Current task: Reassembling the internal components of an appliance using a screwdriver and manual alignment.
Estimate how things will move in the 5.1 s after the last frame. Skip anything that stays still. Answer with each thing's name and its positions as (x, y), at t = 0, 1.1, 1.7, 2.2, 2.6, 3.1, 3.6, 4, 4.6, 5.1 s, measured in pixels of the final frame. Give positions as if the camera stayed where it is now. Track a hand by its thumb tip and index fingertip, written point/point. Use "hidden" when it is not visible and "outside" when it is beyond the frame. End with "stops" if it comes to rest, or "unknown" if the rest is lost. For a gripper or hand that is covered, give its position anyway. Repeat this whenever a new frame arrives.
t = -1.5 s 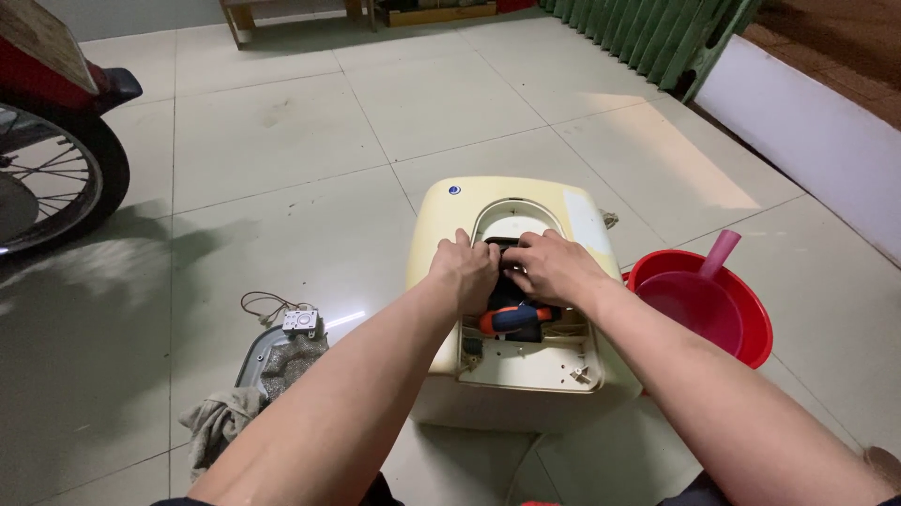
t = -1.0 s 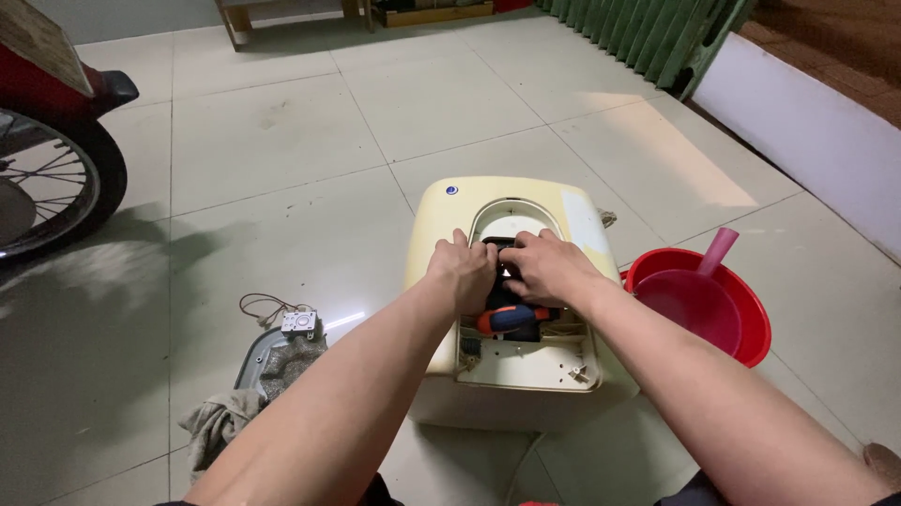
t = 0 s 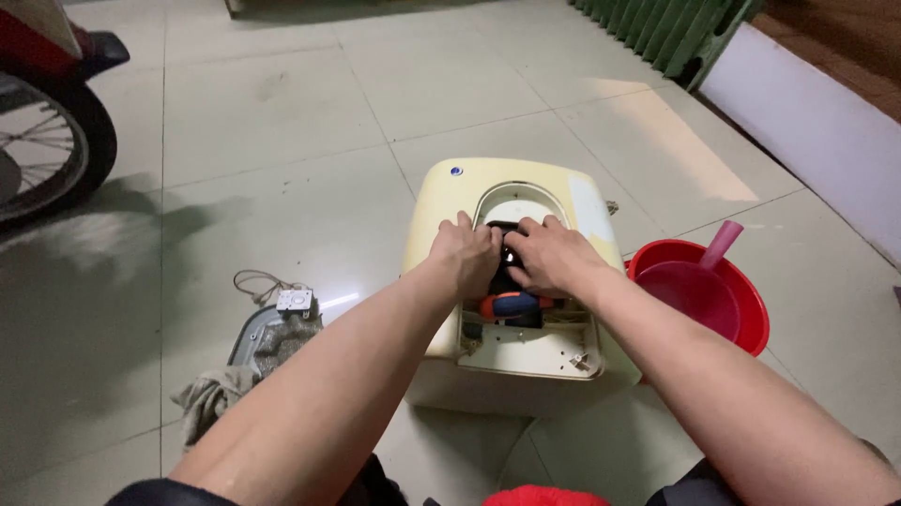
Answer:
blue and orange screwdriver: (515, 304) (515, 304) (515, 304) (515, 304) (515, 304) (515, 304) (515, 304) (512, 319) stops
right hand: (515, 268)/(521, 249) (515, 270)/(520, 256) (516, 265)/(529, 260) (519, 279)/(519, 256) (532, 272)/(525, 249) (532, 270)/(526, 251) (501, 267)/(520, 254) (497, 320)/(526, 278) (496, 327)/(523, 298) (492, 319)/(514, 295)

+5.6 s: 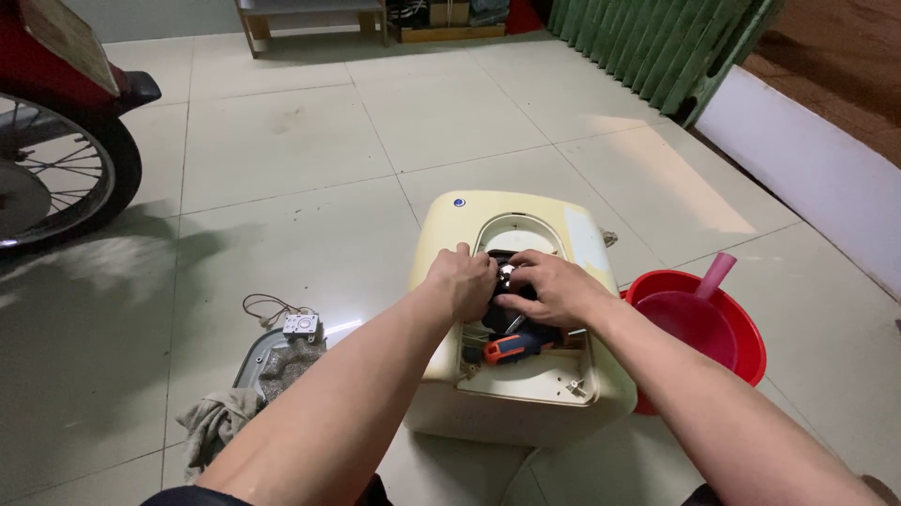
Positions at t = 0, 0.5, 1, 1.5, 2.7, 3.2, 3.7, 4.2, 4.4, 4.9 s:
right hand: (501, 300)/(514, 296) (516, 304)/(517, 281) (518, 307)/(516, 277) (518, 309)/(513, 277) (519, 312)/(513, 279) (520, 312)/(513, 281) (520, 312)/(514, 282) (523, 307)/(513, 280) (526, 298)/(515, 278) (526, 289)/(516, 278)

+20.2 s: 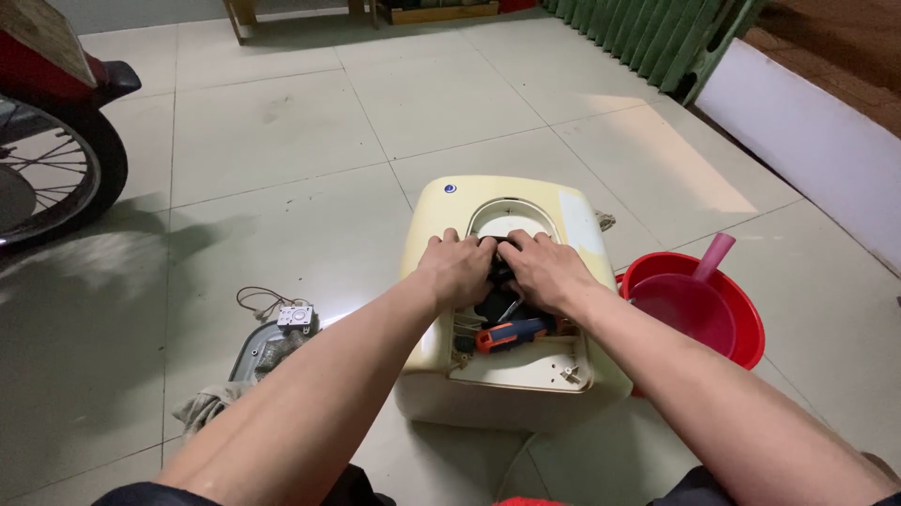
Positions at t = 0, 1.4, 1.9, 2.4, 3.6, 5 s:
left hand: (485, 282)/(478, 255) (499, 277)/(484, 254) (500, 272)/(482, 257) (503, 275)/(479, 258) (490, 272)/(481, 257) (472, 276)/(473, 258)

